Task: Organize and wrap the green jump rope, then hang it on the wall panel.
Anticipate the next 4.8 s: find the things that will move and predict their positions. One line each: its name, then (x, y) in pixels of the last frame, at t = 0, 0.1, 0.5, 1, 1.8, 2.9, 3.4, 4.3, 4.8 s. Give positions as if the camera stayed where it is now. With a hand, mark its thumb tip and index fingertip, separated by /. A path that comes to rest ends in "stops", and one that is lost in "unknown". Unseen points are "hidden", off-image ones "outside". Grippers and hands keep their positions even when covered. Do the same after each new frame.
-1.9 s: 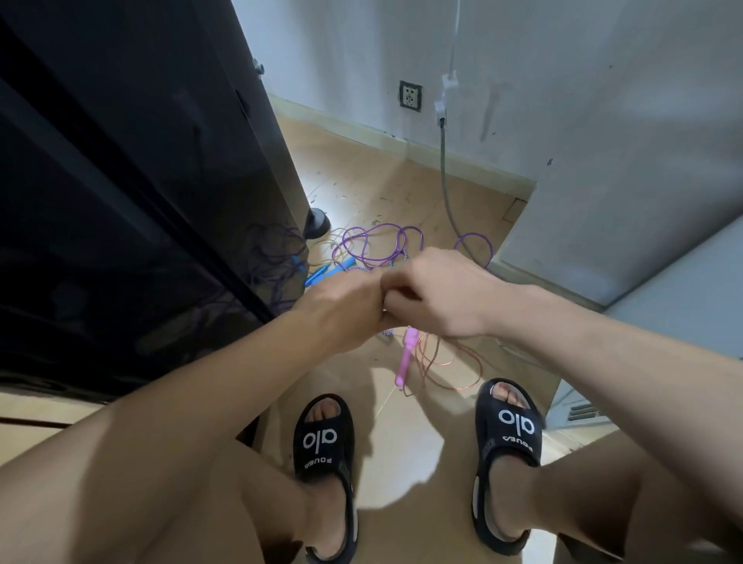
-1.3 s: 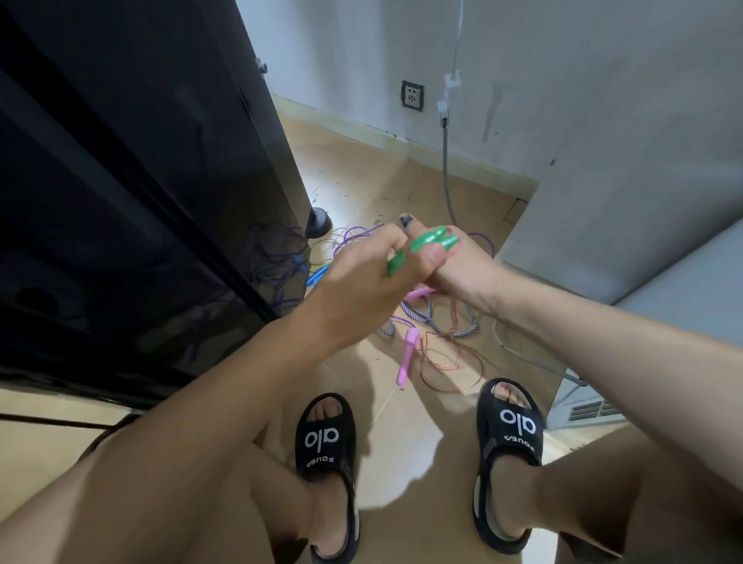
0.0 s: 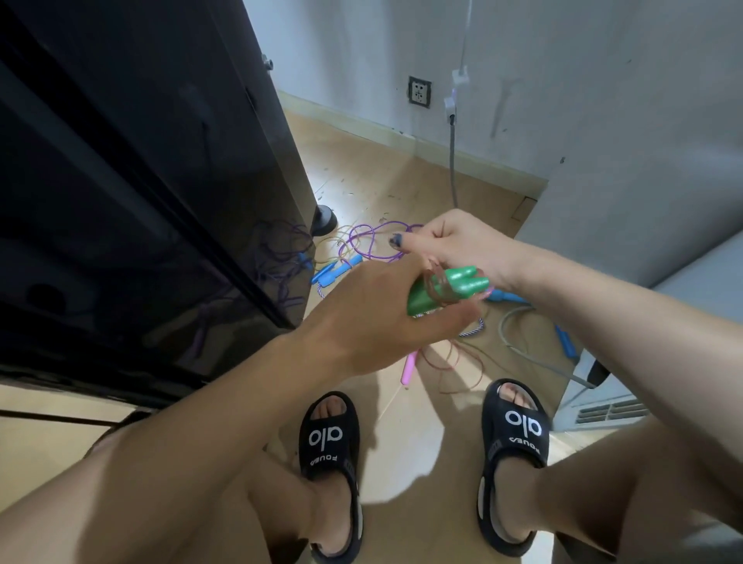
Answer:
green-handled jump rope with reddish cord: (435, 290) (423, 262) (364, 241) (432, 301) (367, 235) (422, 293) (351, 243) (405, 302) (415, 298)
left hand: (469, 306)/(424, 301) (457, 282)/(423, 280) (358, 256)/(349, 251) (404, 306)/(403, 293) (376, 258)/(369, 249) (411, 314)/(403, 310) (351, 267)/(343, 259) (398, 321)/(388, 298) (398, 291)/(382, 297)
right hand: (390, 248)/(437, 272) (405, 271)/(419, 286) (381, 279)/(410, 312) (384, 221)/(432, 239) (396, 260)/(404, 289) (387, 257)/(427, 282) (362, 291)/(406, 320) (384, 248)/(418, 276) (379, 248)/(424, 275)

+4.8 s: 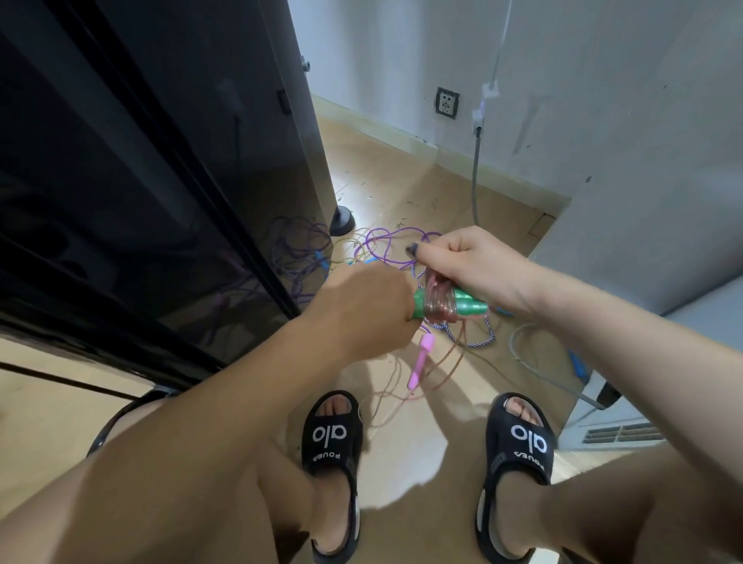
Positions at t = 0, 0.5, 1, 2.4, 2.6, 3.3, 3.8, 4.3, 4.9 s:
green-handled jump rope with reddish cord: (439, 301) (395, 238) (442, 303) (394, 279) (433, 318) (347, 227) (409, 297) (416, 275) (386, 249)
left hand: (422, 293)/(406, 298) (397, 279)/(376, 276) (396, 296)/(401, 296) (377, 326)/(370, 310) (401, 348)/(393, 341) (360, 283)/(337, 263) (405, 341)/(399, 325) (408, 330)/(389, 326) (383, 310)/(370, 297)
right hand: (408, 249)/(449, 280) (409, 262)/(436, 302) (403, 225)/(456, 248) (399, 228)/(454, 253) (380, 235)/(434, 254) (414, 229)/(461, 258) (369, 230)/(425, 257) (417, 236)/(465, 256) (383, 256)/(429, 273)

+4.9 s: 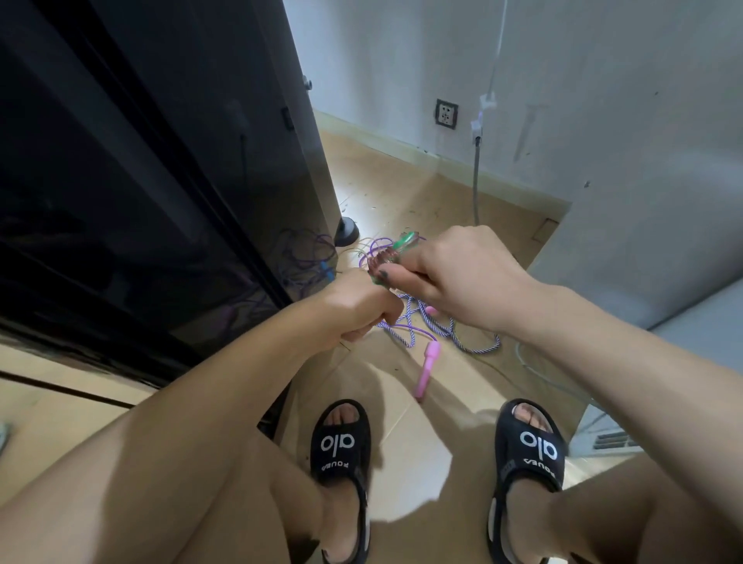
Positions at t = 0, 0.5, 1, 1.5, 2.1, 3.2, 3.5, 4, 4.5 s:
green-handled jump rope with reddish cord: (387, 258) (381, 283) (391, 292) (425, 303) (419, 296) (403, 281) (405, 280) (402, 282) (400, 285)
left hand: (385, 317)/(372, 305) (391, 294)/(374, 285) (419, 302)/(406, 294) (430, 280)/(423, 316) (406, 265)/(417, 278) (396, 249)/(401, 263) (397, 249)/(393, 265) stops
right hand: (383, 265)/(429, 280) (391, 274)/(419, 292) (393, 268)/(434, 279) (405, 257)/(451, 272) (409, 263)/(428, 264) (441, 250)/(444, 234) (435, 245)/(436, 237) (441, 260)/(437, 262) (432, 260)/(422, 258)

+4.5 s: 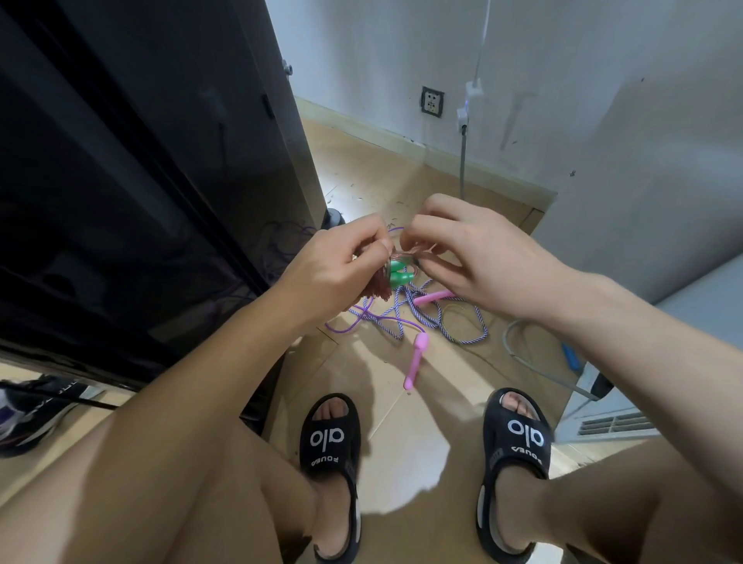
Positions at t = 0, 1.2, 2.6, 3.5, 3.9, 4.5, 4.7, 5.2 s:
green-handled jump rope with reddish cord: (387, 279) (390, 290) (382, 287) (389, 265) (385, 260) (398, 256) (404, 247) (402, 238)
left hand: (378, 244)/(379, 265) (385, 260)/(383, 279) (381, 253)/(384, 265) (384, 231)/(390, 242) (379, 227)/(385, 240) (393, 229)/(400, 236) (394, 221)/(399, 230) (389, 210)/(395, 220)
right hand: (418, 252)/(408, 250) (409, 262)/(409, 267) (399, 261)/(400, 240) (397, 248)/(419, 228) (409, 240)/(409, 231) (412, 236)/(416, 229) (415, 222)/(430, 228) (420, 224)/(413, 217)

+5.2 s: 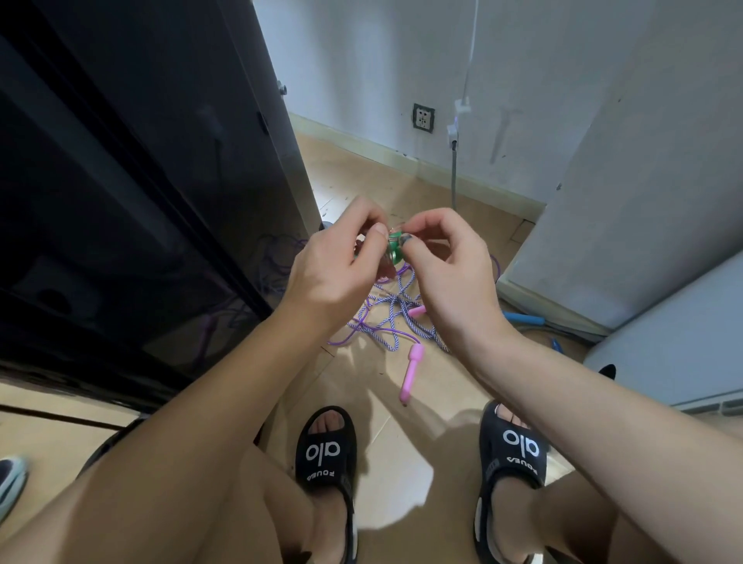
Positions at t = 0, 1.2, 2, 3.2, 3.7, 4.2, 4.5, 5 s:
green-handled jump rope with reddish cord: (392, 254) (377, 290) (377, 310) (381, 296) (381, 283) (387, 282) (392, 291) (402, 281)
left hand: (380, 227)/(385, 237) (370, 260)/(374, 270) (376, 283)/(378, 292) (384, 264)/(385, 273) (378, 253)/(381, 264) (381, 256)/(382, 279) (402, 272)/(395, 287) (402, 258)/(406, 273)
right hand: (409, 240)/(403, 234) (403, 272)/(388, 275) (395, 301)/(400, 304) (401, 293)/(410, 295) (389, 280)/(415, 293) (408, 219)/(424, 243) (398, 227)/(415, 244) (402, 224)/(410, 231)

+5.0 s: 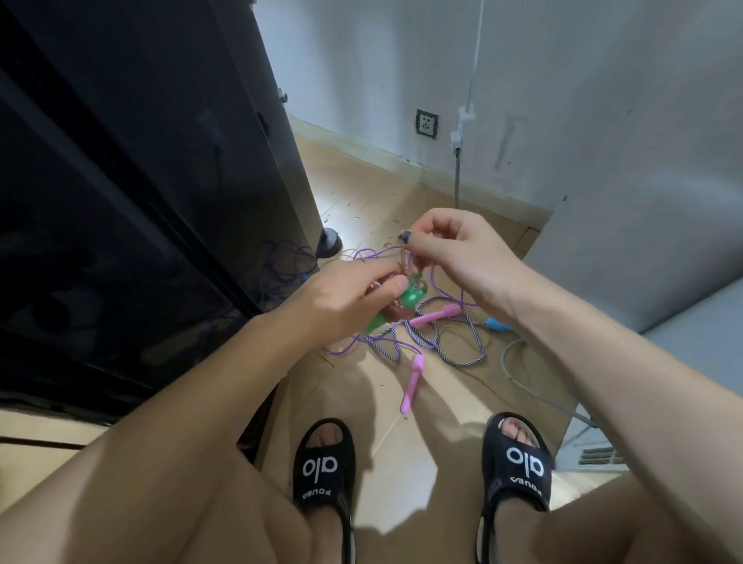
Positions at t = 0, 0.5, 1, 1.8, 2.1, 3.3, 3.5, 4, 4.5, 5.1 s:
green-handled jump rope with reddish cord: (401, 300) (416, 138) outside hidden outside outside outside outside outside outside
left hand: (402, 276)/(405, 292) (426, 114)/(429, 123) outside unknown
right hand: (401, 242)/(410, 249) (432, 100)/(430, 92) outside unknown

